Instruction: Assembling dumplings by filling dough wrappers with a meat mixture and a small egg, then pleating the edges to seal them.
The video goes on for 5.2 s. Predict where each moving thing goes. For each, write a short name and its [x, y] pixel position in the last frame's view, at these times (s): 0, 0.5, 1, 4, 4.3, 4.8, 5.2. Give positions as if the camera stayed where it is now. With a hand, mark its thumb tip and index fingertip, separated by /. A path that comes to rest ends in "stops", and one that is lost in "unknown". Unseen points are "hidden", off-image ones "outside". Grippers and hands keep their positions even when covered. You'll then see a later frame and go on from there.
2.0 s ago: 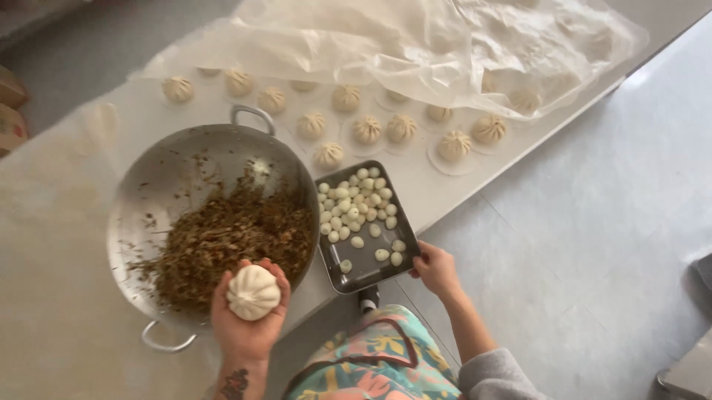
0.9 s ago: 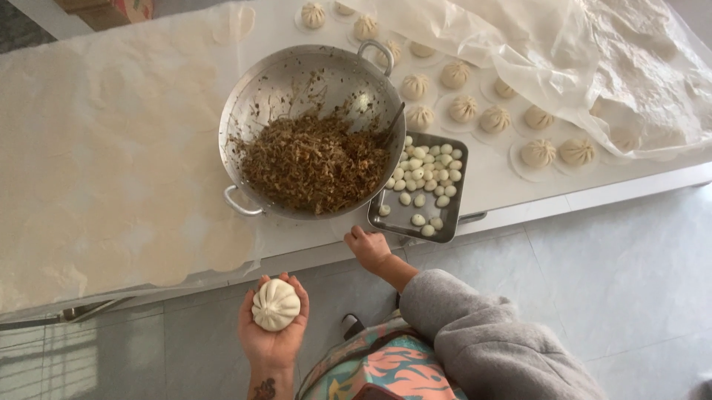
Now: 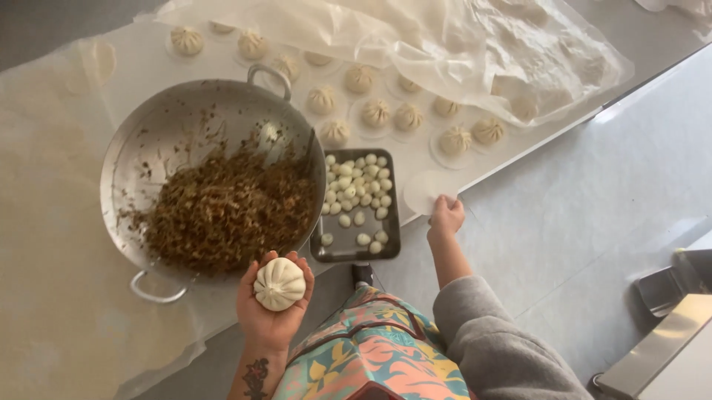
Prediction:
pleated dumpling: [279, 283] [370, 186] [414, 196] [411, 161] stops
round white paper liner: [429, 192] [413, 170] stops
round dough wrapper: hidden hidden hidden [118, 84] [81, 56] [114, 147] [160, 169]
left hand: [256, 265]/[272, 256] [354, 164]/[373, 163] [396, 173]/[414, 183] [99, 74]/[92, 70] [73, 54]/[76, 57] [49, 141]/[71, 127] [130, 174]/[149, 164]
right hand: [442, 195]/[441, 199] [435, 171]/[449, 164] [407, 211]/[410, 169] [300, 151]/[301, 145] [262, 144]/[257, 134] [150, 107]/[157, 127] [173, 115]/[182, 128]

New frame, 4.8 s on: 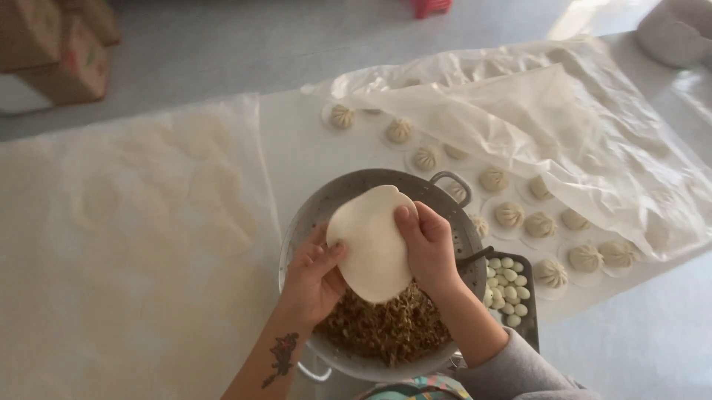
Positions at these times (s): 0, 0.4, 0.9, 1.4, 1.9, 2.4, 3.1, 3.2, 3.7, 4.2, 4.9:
round dough wrapper: [373, 243] [407, 272] [386, 308] [335, 315] [288, 333] [286, 321] [339, 262] [354, 264] [370, 283] [374, 282] [380, 281]
metal spoon: [469, 259] [469, 259] [469, 259] [469, 260] [412, 224] [402, 242] [424, 224] [415, 229] [397, 253] [435, 249] [402, 274]
scoop of meat filling: hidden hidden hidden hidden hidden hidden [387, 238] [375, 245] [372, 280] [377, 282] [384, 282]
left hand: [342, 238]/[350, 222] [393, 277]/[403, 266] [396, 261]/[439, 275] [320, 289]/[345, 262] [267, 315]/[281, 287] [260, 320]/[279, 285] [327, 243]/[346, 223] [334, 243]/[360, 222] [343, 254]/[376, 239] [354, 248]/[383, 237] [367, 249]/[399, 241]
right hand: [403, 208]/[396, 223] [429, 222]/[419, 229] [398, 347]/[405, 349] [479, 250]/[493, 237] [423, 215]/[417, 218] [403, 231]/[398, 239] [440, 201]/[435, 207] [430, 208]/[425, 216] [429, 262]/[422, 263] [472, 232]/[469, 235] [420, 297]/[418, 298]

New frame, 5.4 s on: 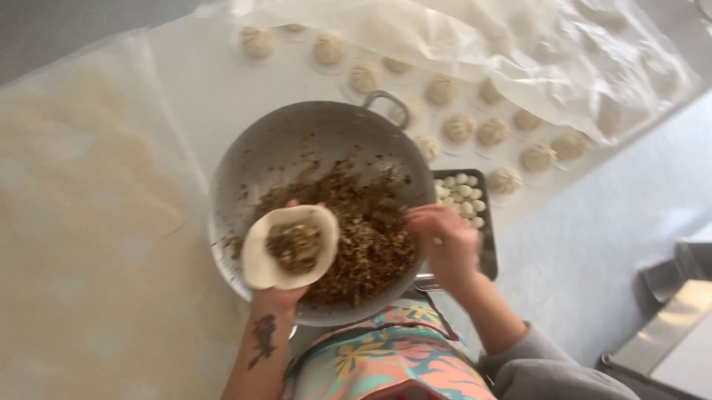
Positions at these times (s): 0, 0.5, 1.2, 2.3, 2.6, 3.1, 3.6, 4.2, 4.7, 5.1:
round dough wrapper: [290, 247] [294, 252] [339, 251] [319, 270] [354, 275] [354, 281] [358, 282] [360, 287] [356, 281] [355, 280]
scoop of meat filling: [294, 247] [300, 251] [343, 249] [325, 269] [361, 274] [357, 283] [360, 284] [361, 288] [360, 285] [358, 282]
peeled quail egg: hidden hidden [451, 207] [326, 270] [360, 277] [359, 288] [361, 291] [359, 289] [358, 283] [356, 279]
left hand: [267, 228]/[290, 203] [282, 221]/[293, 205] [335, 218]/[353, 198] [319, 231]/[321, 222] [336, 235]/[366, 230] [328, 247]/[361, 251] [324, 254]/[364, 256] [315, 261]/[362, 258] [341, 262]/[357, 247] [337, 261]/[350, 246]
right hand: [415, 220]/[407, 229] [457, 218]/[454, 209] [449, 213]/[455, 199] [492, 335]/[465, 330] [403, 238]/[396, 229] [379, 262]/[380, 257] [378, 262]/[380, 251] [371, 267]/[368, 242] [365, 266]/[372, 260] [365, 256]/[369, 247]

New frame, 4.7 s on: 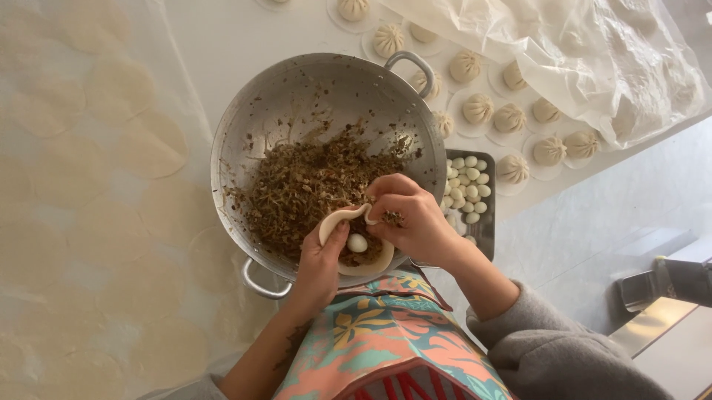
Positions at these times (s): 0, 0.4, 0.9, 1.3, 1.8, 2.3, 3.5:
round dough wrapper: [356, 240] [354, 240] [353, 236] [343, 226] [345, 230] [329, 205] [337, 208]
scoop of meat filling: [359, 244] [357, 242] [357, 242] [343, 226] [334, 217] [326, 208] hidden
peeled quail egg: [357, 242] [355, 240] [351, 237] [339, 219] hidden hidden hidden
left hand: [343, 219]/[360, 208] [338, 218]/[352, 207] [342, 217]/[360, 200] [339, 223]/[330, 190] [347, 219]/[350, 189] [332, 197]/[315, 169] [329, 196]/[341, 177]
right hand: [366, 227]/[375, 221] [368, 217]/[373, 208] [354, 220]/[359, 215] [357, 205]/[364, 196] [349, 213]/[353, 220] [351, 196]/[358, 186] [344, 205]/[347, 205]

